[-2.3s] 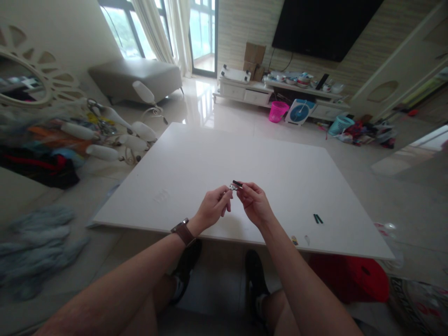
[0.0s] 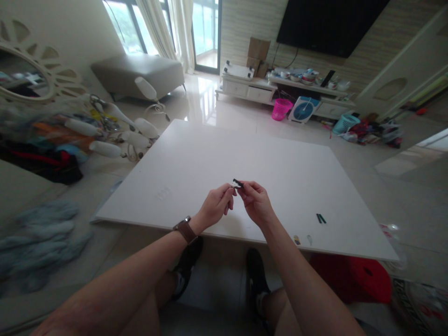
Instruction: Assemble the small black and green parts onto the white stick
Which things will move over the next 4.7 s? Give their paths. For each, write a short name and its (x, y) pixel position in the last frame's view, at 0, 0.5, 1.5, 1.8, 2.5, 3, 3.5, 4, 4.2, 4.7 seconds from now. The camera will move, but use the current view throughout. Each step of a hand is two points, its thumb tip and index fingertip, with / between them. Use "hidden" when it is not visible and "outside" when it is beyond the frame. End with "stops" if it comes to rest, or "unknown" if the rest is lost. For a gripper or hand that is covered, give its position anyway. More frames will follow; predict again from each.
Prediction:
black and silver razor handle: (233, 188) (233, 187) (233, 187) (233, 187) (232, 188) (232, 189) (235, 190) (240, 194) stops
black and green razor cartridge: (237, 183) (238, 183) (237, 182) (237, 182) (236, 183) (236, 184) (239, 186) (243, 190) stops
left hand: (234, 188)/(235, 198) (233, 189)/(235, 198) (233, 189)/(234, 198) (233, 189)/(233, 197) (232, 189)/(233, 197) (234, 192)/(231, 200) (237, 193)/(237, 202) (241, 200)/(240, 207) (241, 201)/(240, 208) (241, 200)/(236, 210)
right hand: (245, 184)/(244, 184) (244, 184)/(244, 185) (242, 186)/(242, 186) (243, 184)/(243, 186) (240, 186)/(241, 188) (240, 189)/(241, 192) (245, 190)/(246, 196) (248, 198)/(251, 201) (247, 199)/(251, 202) (247, 203)/(252, 188)

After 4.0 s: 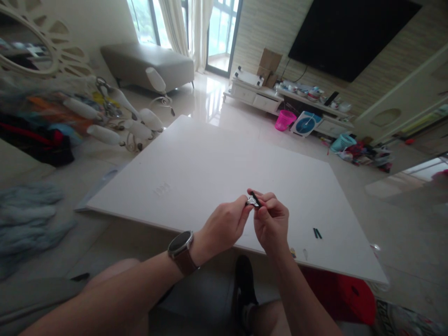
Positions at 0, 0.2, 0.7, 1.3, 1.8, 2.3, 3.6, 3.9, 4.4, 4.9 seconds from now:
black and silver razor handle: (249, 202) (250, 203) (249, 204) (248, 206) (248, 202) (234, 220) (234, 223) (233, 224) stops
black and green razor cartridge: (255, 199) (255, 200) (256, 201) (255, 204) (254, 201) (249, 199) (250, 202) (247, 205) (248, 209) (247, 209)
left hand: (250, 208)/(247, 215) (250, 209)/(247, 216) (250, 208)/(243, 218) (250, 210)/(253, 212) (248, 203)/(247, 217) (246, 197)/(246, 216) (246, 202)/(244, 220) (244, 205)/(239, 223) (246, 205)/(235, 227) (245, 206)/(234, 230)
right hand: (260, 208)/(262, 211) (259, 209)/(261, 212) (258, 212)/(264, 197) (255, 214)/(257, 201) (256, 211)/(256, 194) (249, 204)/(253, 199) (249, 205)/(248, 201) (247, 208)/(246, 204) (244, 210)/(244, 205) (243, 212)/(243, 206)

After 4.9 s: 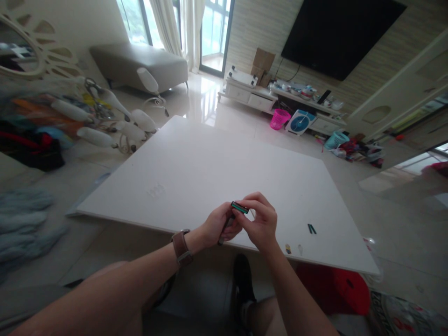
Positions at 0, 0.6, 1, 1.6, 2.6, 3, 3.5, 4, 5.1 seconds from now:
black and green razor cartridge: (239, 207) (238, 208) (238, 208) (239, 208) (239, 207) (239, 207) (239, 207) (240, 207) (232, 199)
left hand: (238, 204)/(227, 228) (238, 203)/(229, 226) (237, 201)/(229, 227) (239, 203)/(230, 227) (240, 201)/(229, 226) (240, 205)/(232, 225) (238, 204)/(232, 223) (239, 203)/(230, 226) (228, 196)/(233, 214)

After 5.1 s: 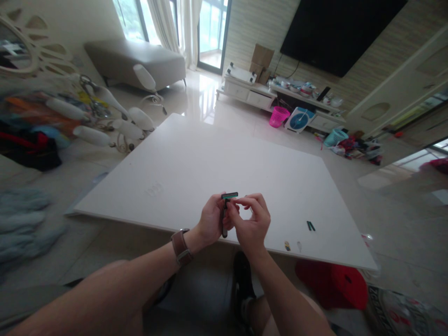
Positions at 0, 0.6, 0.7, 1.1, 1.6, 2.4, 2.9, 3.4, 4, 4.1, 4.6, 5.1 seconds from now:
black and silver razor handle: (223, 217) (221, 211) (221, 211) (222, 210) (222, 211) (224, 212) (222, 209) (227, 206) (253, 199) (254, 198) (254, 192) (254, 193)
black and green razor cartridge: (230, 196) (228, 196) (228, 196) (227, 196) (228, 198) (231, 199) (226, 195) (230, 193) (258, 185) (258, 184) (257, 181) (256, 186)
left hand: (226, 192)/(231, 211) (225, 190)/(228, 205) (227, 191)/(228, 205) (225, 192)/(228, 206) (226, 192)/(225, 206) (228, 194)/(233, 207) (225, 191)/(229, 205) (228, 187)/(234, 200) (255, 187)/(255, 202) (257, 185)/(256, 201) (256, 186)/(259, 198) (258, 192)/(258, 203)
right hand: (233, 204)/(234, 203) (226, 204)/(226, 204) (227, 203)/(226, 205) (227, 203)/(229, 203) (228, 204)/(229, 207) (231, 206)/(231, 211) (226, 203)/(229, 201) (232, 200)/(234, 203) (266, 185)/(262, 187) (266, 185)/(262, 186) (264, 182)/(261, 183) (261, 185)/(262, 185)

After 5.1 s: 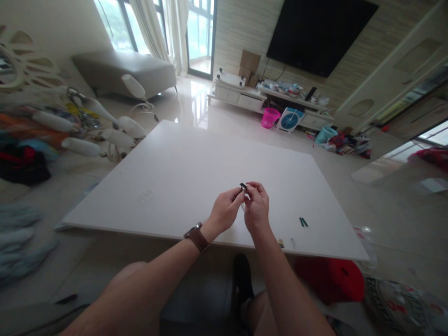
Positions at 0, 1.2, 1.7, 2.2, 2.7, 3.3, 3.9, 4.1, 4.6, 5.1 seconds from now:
black and silver razor handle: (242, 194) (245, 196) (244, 202) (242, 199) (242, 200) (242, 201) (241, 203) (242, 204) (244, 202) (245, 200)
right hand: (248, 186)/(250, 185) (256, 183)/(252, 184) stops

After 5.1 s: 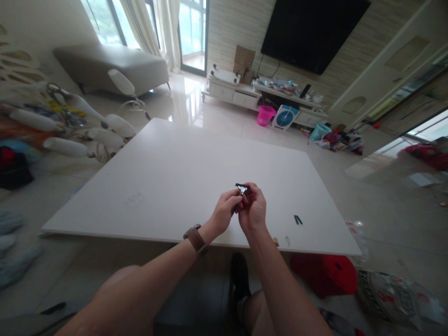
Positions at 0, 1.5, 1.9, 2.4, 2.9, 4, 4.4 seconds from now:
black and silver razor handle: (237, 201) (238, 202) (237, 202) (234, 203) (223, 204) (236, 197) (233, 203)
black and green razor cartridge: (242, 186) (243, 187) (241, 188) (239, 187) (230, 187) (241, 184) (240, 186)
left hand: (242, 198)/(243, 204) (243, 198)/(242, 206) (242, 199)/(241, 206) (240, 200)/(238, 208) (229, 199)/(229, 208) (241, 192)/(240, 202) (239, 194)/(238, 205)
right hand: (250, 185)/(248, 189) (250, 186)/(248, 190) (249, 187)/(247, 190) (246, 188)/(244, 190) (238, 187)/(234, 190) (249, 183)/(245, 185) (247, 188)/(246, 185)

